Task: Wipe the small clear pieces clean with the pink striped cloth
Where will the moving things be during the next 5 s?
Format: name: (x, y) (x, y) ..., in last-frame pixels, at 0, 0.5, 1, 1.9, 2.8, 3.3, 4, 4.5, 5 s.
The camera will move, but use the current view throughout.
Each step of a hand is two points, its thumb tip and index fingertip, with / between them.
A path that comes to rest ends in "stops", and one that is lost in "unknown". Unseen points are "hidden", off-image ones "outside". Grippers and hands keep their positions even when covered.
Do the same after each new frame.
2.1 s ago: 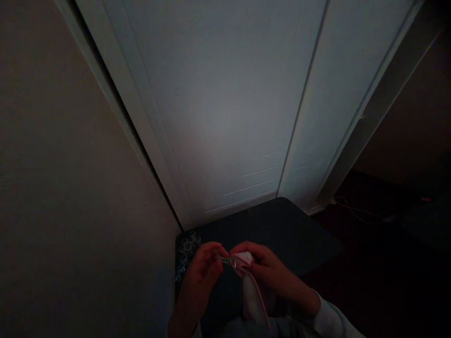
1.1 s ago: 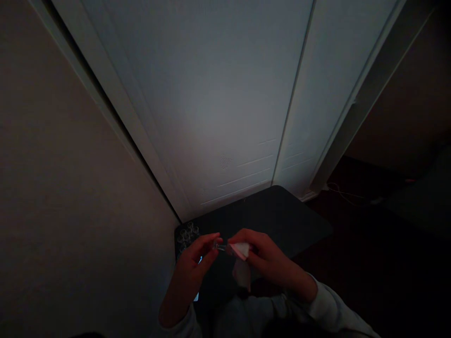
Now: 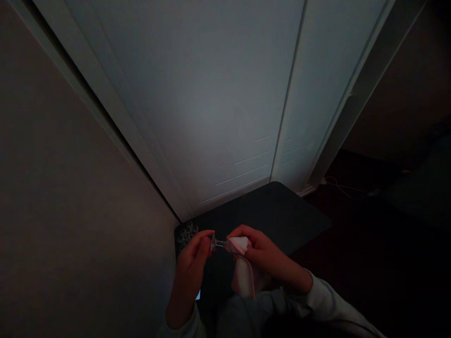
left hand: (210, 236)/(214, 234) (213, 242)/(218, 239) (217, 250)/(220, 236) (214, 246)/(216, 243) (214, 250)/(215, 236) (214, 244)/(216, 242) (216, 243)/(217, 247) (216, 251)/(218, 238) (211, 242)/(212, 227)

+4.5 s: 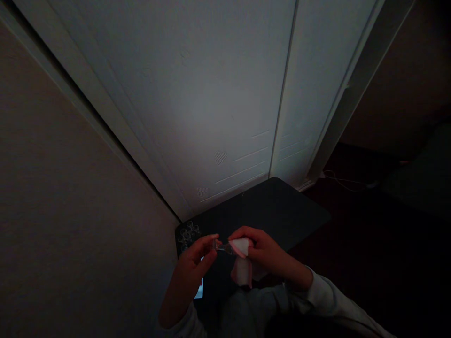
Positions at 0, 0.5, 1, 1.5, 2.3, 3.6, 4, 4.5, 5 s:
left hand: (216, 251)/(217, 237) (210, 242)/(211, 227) (213, 239)/(218, 241) (215, 241)/(218, 240) (211, 238)/(212, 228) (212, 240)/(215, 240) (215, 243)/(215, 239) (216, 247)/(216, 237) (205, 236)/(208, 229)

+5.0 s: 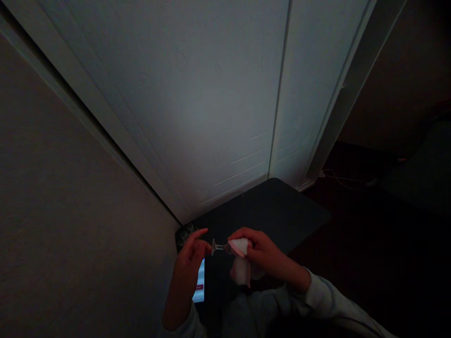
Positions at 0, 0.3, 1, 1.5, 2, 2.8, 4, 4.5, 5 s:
small clear stemmed glass: (225, 248) (224, 250) (226, 248) (226, 249) (221, 241) (232, 234) (243, 241) (236, 237) (238, 241)
pink striped cloth: (240, 261) (239, 259) (243, 261) (243, 261) (241, 242) (242, 244) (254, 249) (251, 249) (248, 248)
left hand: (205, 239)/(207, 232) (211, 242)/(214, 244) (215, 253)/(215, 241) (218, 257)/(214, 245) (211, 259)/(204, 249) (230, 253)/(228, 243) (245, 256)/(243, 241) (236, 248)/(237, 234) (237, 253)/(239, 235)
right hand: (242, 251)/(227, 244) (242, 250)/(225, 246) (242, 249)/(229, 247) (238, 245)/(228, 248) (246, 224)/(236, 219) (251, 219)/(239, 222) (258, 218)/(235, 223) unknown

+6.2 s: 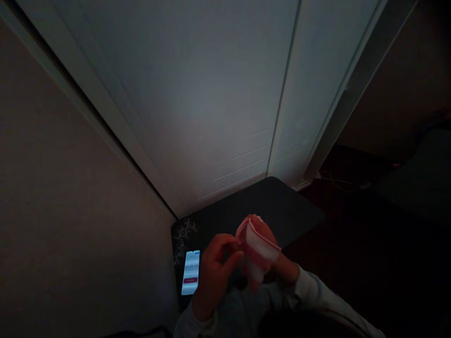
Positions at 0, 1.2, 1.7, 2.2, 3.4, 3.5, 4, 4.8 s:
small clear stemmed glass: (243, 242) (245, 237) (242, 233) (237, 232) (227, 248) (226, 247) (228, 250) (223, 246)
pink striped cloth: (256, 248) (256, 243) (249, 239) hidden (233, 278) (231, 277) (232, 265) (233, 252)
left hand: (239, 251)/(237, 243) (244, 252)/(245, 247) (237, 247)/(242, 235) (234, 249)/(239, 232) (233, 247)/(227, 235) (235, 247)/(228, 237) (239, 249)/(230, 241) (230, 246)/(221, 237)
right hand: (242, 218)/(238, 236) (259, 211)/(246, 230) (253, 221)/(229, 233) unknown

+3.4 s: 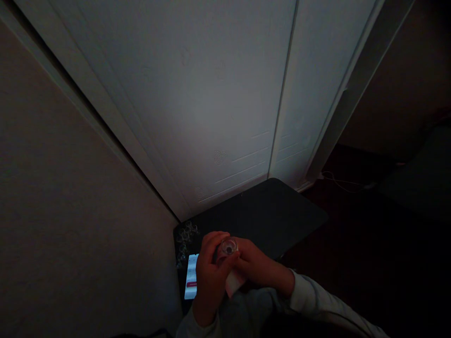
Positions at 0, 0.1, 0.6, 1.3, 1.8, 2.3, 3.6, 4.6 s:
small clear stemmed glass: (228, 250) (228, 250) (230, 252) (225, 248) (217, 240) (225, 243) (221, 242) (226, 244)
pink striped cloth: (235, 280) (233, 279) (234, 268) (235, 254) (237, 247) (241, 252) (236, 264) (237, 256)
left hand: (234, 249)/(229, 238) (236, 249)/(229, 239) (240, 251)/(232, 244) (231, 249)/(223, 239) (213, 236)/(210, 229) (231, 246)/(225, 236) (226, 240)/(221, 234) (231, 246)/(224, 237)
right hand: (224, 255)/(219, 262) (224, 254)/(220, 260) (221, 254)/(217, 249) (227, 251)/(224, 249) (236, 236)/(234, 250) (237, 227)/(228, 243) (227, 251)/(224, 262) (232, 249)/(228, 244)

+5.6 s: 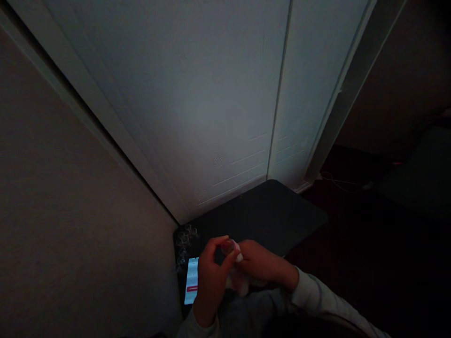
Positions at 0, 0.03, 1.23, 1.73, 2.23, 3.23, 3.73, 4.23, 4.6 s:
small clear stemmed glass: (228, 249) (229, 249) (232, 251) (230, 248) (222, 242) (218, 242) (221, 242) (225, 241) (226, 242)
pink striped cloth: (238, 272) (238, 272) (242, 263) (243, 267) (237, 261) (239, 250) (235, 253) (239, 256) (239, 240)
left hand: (232, 250)/(228, 240) (233, 250)/(229, 240) (239, 253)/(235, 243) (237, 252)/(231, 241) (226, 245)/(216, 234) (217, 239)/(215, 237) (223, 242)/(219, 235) (231, 242)/(229, 230) (230, 241)/(225, 229)
right hand: (231, 258)/(226, 264) (231, 257)/(227, 264) (229, 249)/(227, 250) (235, 251)/(233, 250) (231, 253)/(229, 248) (235, 241)/(231, 240) (230, 240)/(226, 239) (231, 235)/(227, 235) (246, 222)/(234, 227)

